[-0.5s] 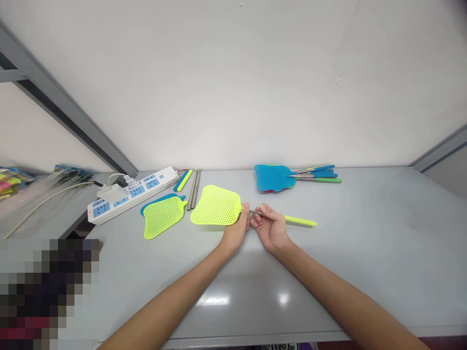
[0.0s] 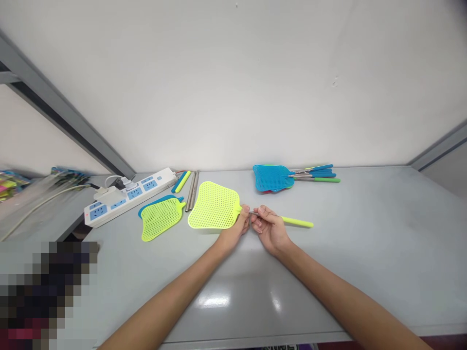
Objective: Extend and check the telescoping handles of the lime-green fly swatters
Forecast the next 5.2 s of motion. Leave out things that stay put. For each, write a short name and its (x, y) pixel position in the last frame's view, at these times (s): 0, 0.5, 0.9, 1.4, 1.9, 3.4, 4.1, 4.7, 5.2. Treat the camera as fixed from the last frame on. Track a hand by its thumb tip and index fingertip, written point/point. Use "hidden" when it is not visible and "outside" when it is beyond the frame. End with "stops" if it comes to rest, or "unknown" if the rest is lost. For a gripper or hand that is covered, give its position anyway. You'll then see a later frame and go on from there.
lime-green telescoping fly swatter: (223, 207) (223, 208) (217, 213) (215, 214) (215, 211) (215, 209) (212, 211) stops
right hand: (259, 209)/(260, 214) (259, 209)/(260, 214) (254, 210)/(258, 218) (255, 208)/(256, 217) (253, 208)/(254, 216) stops

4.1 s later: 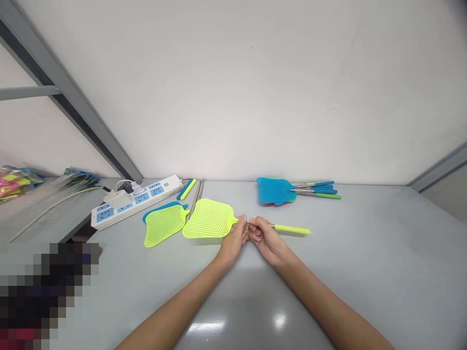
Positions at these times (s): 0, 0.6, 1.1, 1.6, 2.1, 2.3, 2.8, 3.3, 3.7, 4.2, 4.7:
left hand: (248, 215)/(243, 232) (251, 215)/(244, 233) (251, 216)/(245, 234) (249, 216)/(246, 236) (252, 218)/(250, 240) (251, 218)/(249, 240) (249, 218)/(248, 242) (251, 214)/(249, 238) (249, 212)/(246, 236) (244, 210)/(245, 229) (235, 209)/(245, 226)
right hand: (252, 220)/(260, 228) (255, 221)/(262, 226) (254, 220)/(261, 227) (255, 219)/(259, 227) (253, 220)/(255, 234) (253, 219)/(258, 234) (253, 219)/(259, 231) (256, 217)/(264, 228) (259, 215)/(267, 225) stops

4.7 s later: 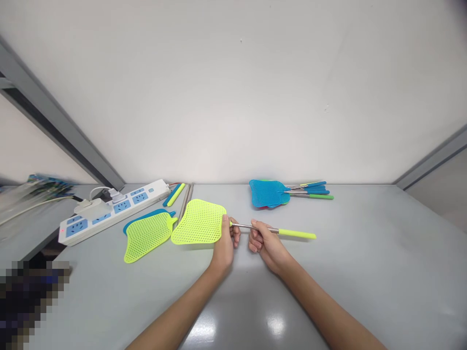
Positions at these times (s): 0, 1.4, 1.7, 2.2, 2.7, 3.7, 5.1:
lime-green telescoping fly swatter: (208, 223) (205, 229) (206, 225) (207, 224) (204, 229) (200, 229) (192, 223)
left hand: (227, 216)/(238, 234) (248, 225)/(247, 248) (248, 224)/(245, 246) (247, 223)/(246, 243) (248, 224)/(245, 249) (241, 217)/(230, 241) (230, 212)/(221, 233)
right hand: (253, 221)/(258, 236) (252, 223)/(253, 245) (252, 223)/(252, 244) (253, 223)/(254, 243) (251, 226)/(255, 246) (259, 220)/(267, 235) (263, 217)/(268, 232)

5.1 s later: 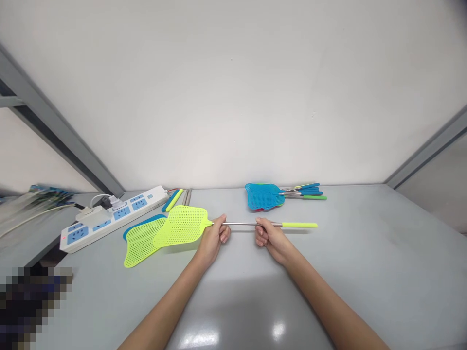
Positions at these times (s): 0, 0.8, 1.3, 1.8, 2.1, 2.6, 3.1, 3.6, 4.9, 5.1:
lime-green telescoping fly swatter: (190, 226) (180, 229) (169, 239) (168, 241) (170, 241) (173, 237) (171, 238) (170, 240) (166, 226) (164, 229)
left hand: (226, 215)/(218, 235) (235, 219)/(230, 238) (247, 226)/(242, 245) (245, 228)/(242, 246) (246, 227)/(245, 246) (244, 228)/(243, 247) (244, 228)/(244, 247) (244, 227)/(247, 242) (232, 219)/(230, 236) (230, 220)/(228, 237)
right hand: (258, 218)/(263, 233) (251, 222)/(257, 239) (247, 227)/(255, 245) (247, 228)/(255, 246) (247, 228)/(255, 246) (247, 227)/(254, 244) (248, 227)/(255, 244) (248, 226)/(255, 241) (256, 217)/(264, 230) (260, 217)/(267, 231)

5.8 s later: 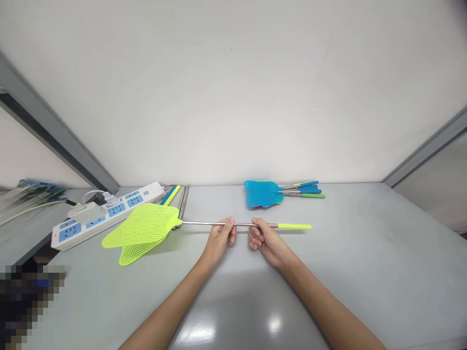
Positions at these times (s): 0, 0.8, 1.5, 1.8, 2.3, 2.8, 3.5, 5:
lime-green telescoping fly swatter: (152, 225) (135, 231) (130, 229) (130, 227) (140, 224) (135, 229) (130, 232) (74, 304)
left hand: (234, 218)/(234, 236) (243, 223)/(236, 241) (233, 217)/(225, 233) (231, 216)/(223, 232) (231, 216)/(227, 234) (226, 215)/(231, 233) (237, 219)/(233, 236) (248, 232)/(246, 249)
right hand: (254, 218)/(260, 235) (245, 224)/(252, 240) (258, 217)/(265, 230) (259, 216)/(267, 228) (259, 217)/(268, 230) (259, 218)/(268, 233) (258, 219)/(266, 234) (244, 232)/(250, 251)

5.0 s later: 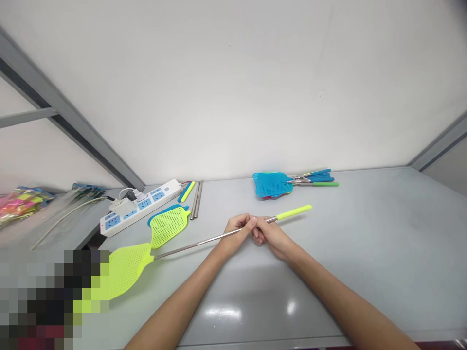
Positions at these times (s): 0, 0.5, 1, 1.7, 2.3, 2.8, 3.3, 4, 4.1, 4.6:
lime-green telescoping fly swatter: (123, 269) (133, 242) (137, 236) (130, 229) (127, 254) (136, 248) (126, 233) (125, 235) (127, 231) (133, 227)
left hand: (256, 218)/(255, 233) (253, 215)/(254, 239) (255, 214)/(257, 237) (246, 210)/(237, 231) (248, 212)/(241, 234) (250, 211)/(242, 230) (246, 209)/(233, 222) (244, 209)/(230, 222) (243, 209)/(230, 223) (240, 207)/(230, 222)
right hand: (252, 218)/(259, 235) (253, 217)/(260, 234) (254, 218)/(261, 232) (261, 211)/(269, 223) (264, 210)/(272, 223) (265, 208)/(275, 219) (267, 206)/(277, 216) (271, 204)/(282, 214) (270, 205)/(281, 215) (269, 205)/(278, 219)

